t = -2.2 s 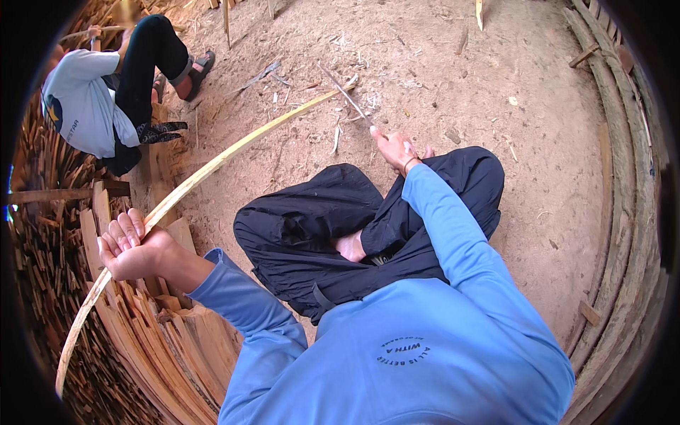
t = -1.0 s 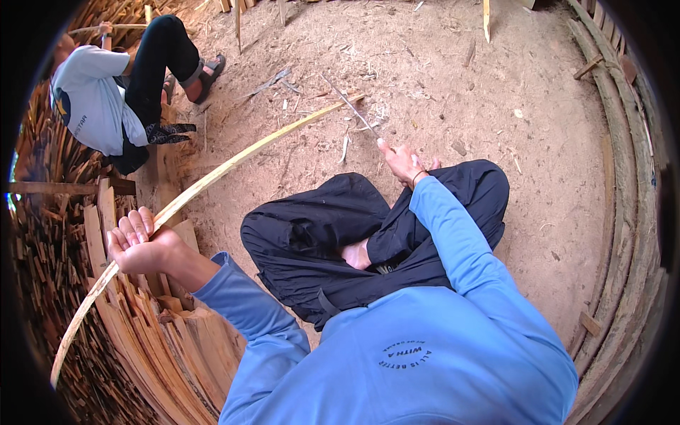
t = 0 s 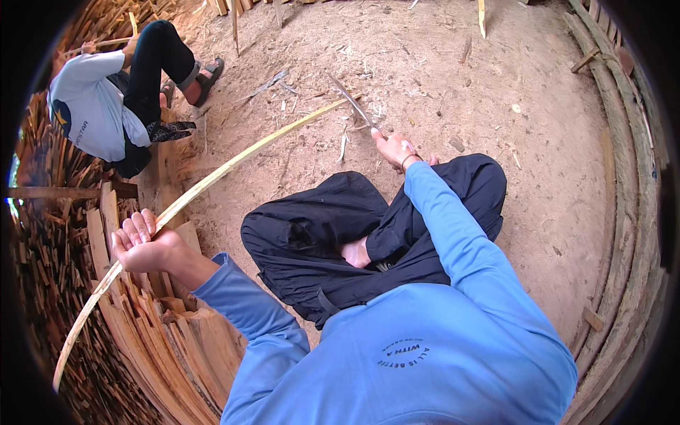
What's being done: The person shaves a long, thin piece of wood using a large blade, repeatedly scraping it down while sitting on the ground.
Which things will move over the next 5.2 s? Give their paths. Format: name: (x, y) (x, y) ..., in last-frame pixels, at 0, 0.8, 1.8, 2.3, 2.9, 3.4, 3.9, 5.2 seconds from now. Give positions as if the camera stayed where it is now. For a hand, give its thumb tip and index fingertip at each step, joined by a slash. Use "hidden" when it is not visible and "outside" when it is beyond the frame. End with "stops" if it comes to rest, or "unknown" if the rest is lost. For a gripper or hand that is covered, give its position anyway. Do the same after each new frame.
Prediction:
machete: (358, 108) (365, 114) (333, 131) (356, 116) (335, 122) (357, 114) (337, 114) (330, 117)
right hand: (377, 130)/(391, 149) (378, 136)/(391, 157) (357, 161)/(370, 174) (371, 144)/(382, 165) (359, 150)/(370, 164) (373, 141)/(384, 159) (364, 148)/(380, 168) (360, 148)/(377, 168)

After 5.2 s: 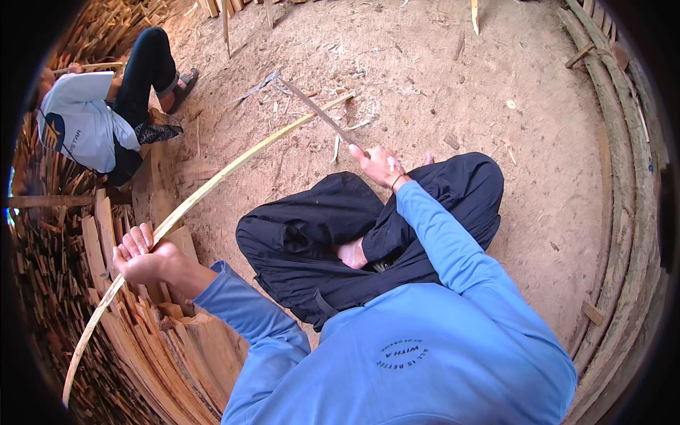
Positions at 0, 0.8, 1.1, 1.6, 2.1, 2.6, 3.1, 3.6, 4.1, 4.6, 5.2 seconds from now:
long thin wooden strip: (180, 211) (180, 208) (179, 208) (180, 207) (181, 209) (179, 217) (140, 259) (132, 291) (134, 269) stops
machete: (324, 116) (331, 112) (334, 110) (336, 111) (331, 112) (360, 106) (359, 111) (361, 115) (334, 110) (348, 115) (346, 117)
left hand: (115, 242)/(131, 258) (111, 242)/(128, 258) (111, 242)/(128, 257) (112, 241)/(130, 256) (113, 241)/(129, 256) (116, 245)/(135, 261) (111, 247)/(133, 259) (113, 330)/(139, 299) (108, 268)/(135, 282) (107, 269)/(135, 284) (106, 262)/(132, 279)
right hand: (355, 148)/(372, 167) (359, 146)/(372, 163) (359, 143)/(375, 162) (362, 142)/(374, 159) (362, 142)/(376, 160) (374, 132)/(384, 148) (375, 151)/(382, 155) (371, 140)/(385, 154) (358, 148)/(372, 153) (370, 152)/(383, 158) (371, 158)/(380, 162)

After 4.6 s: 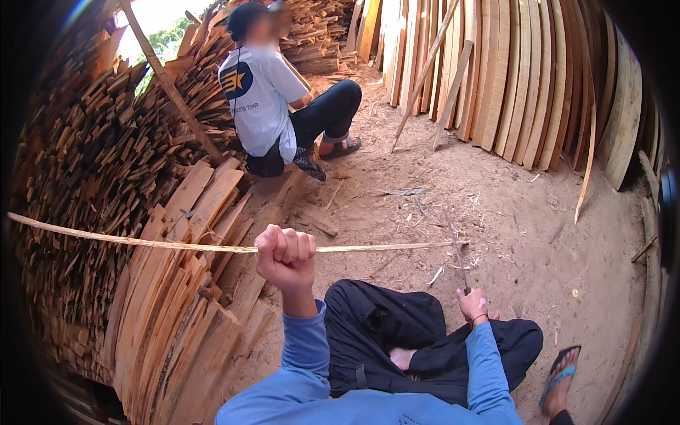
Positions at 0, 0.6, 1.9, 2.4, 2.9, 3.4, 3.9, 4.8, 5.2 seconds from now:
long thin wooden strip: (285, 250) (285, 248) (283, 249) (284, 251) (287, 247) (286, 254) (284, 250) (312, 251) (330, 253)
machete: (458, 255) (456, 255) (465, 257) (454, 255) (466, 251) (461, 259) (462, 255) (442, 255) (443, 255)
left hand: (269, 227)/(277, 256) (268, 222)/(276, 251) (265, 229)/(275, 256) (265, 227)/(273, 255) (265, 229)/(274, 255) (267, 232)/(275, 260) (265, 230)/(274, 257) (257, 232)/(265, 259) (254, 235)/(257, 263)
right hand: (458, 290)/(464, 300) (456, 295)/(460, 301) (464, 299)/(470, 302) (467, 301)/(469, 300) (467, 301)/(469, 300) (466, 301)/(470, 299) stops

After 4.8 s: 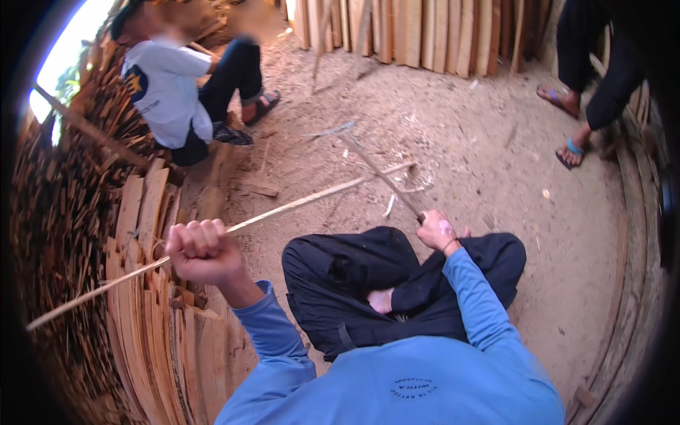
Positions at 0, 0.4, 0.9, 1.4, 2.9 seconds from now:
long thin wooden strip: (232, 228) (253, 223) (254, 218) (255, 219) (240, 161)
machete: (389, 183) (391, 183) (414, 181) (413, 201) (459, 129)
left hand: (170, 231)/(189, 255) (165, 236)/(182, 263) (170, 229)/(185, 258) (166, 232)/(183, 257) (159, 136)/(166, 165)
right hand: (424, 229)/(421, 224) (426, 229)/(425, 225) (427, 222)/(429, 220) (421, 232)/(425, 228) (461, 156)/(477, 171)

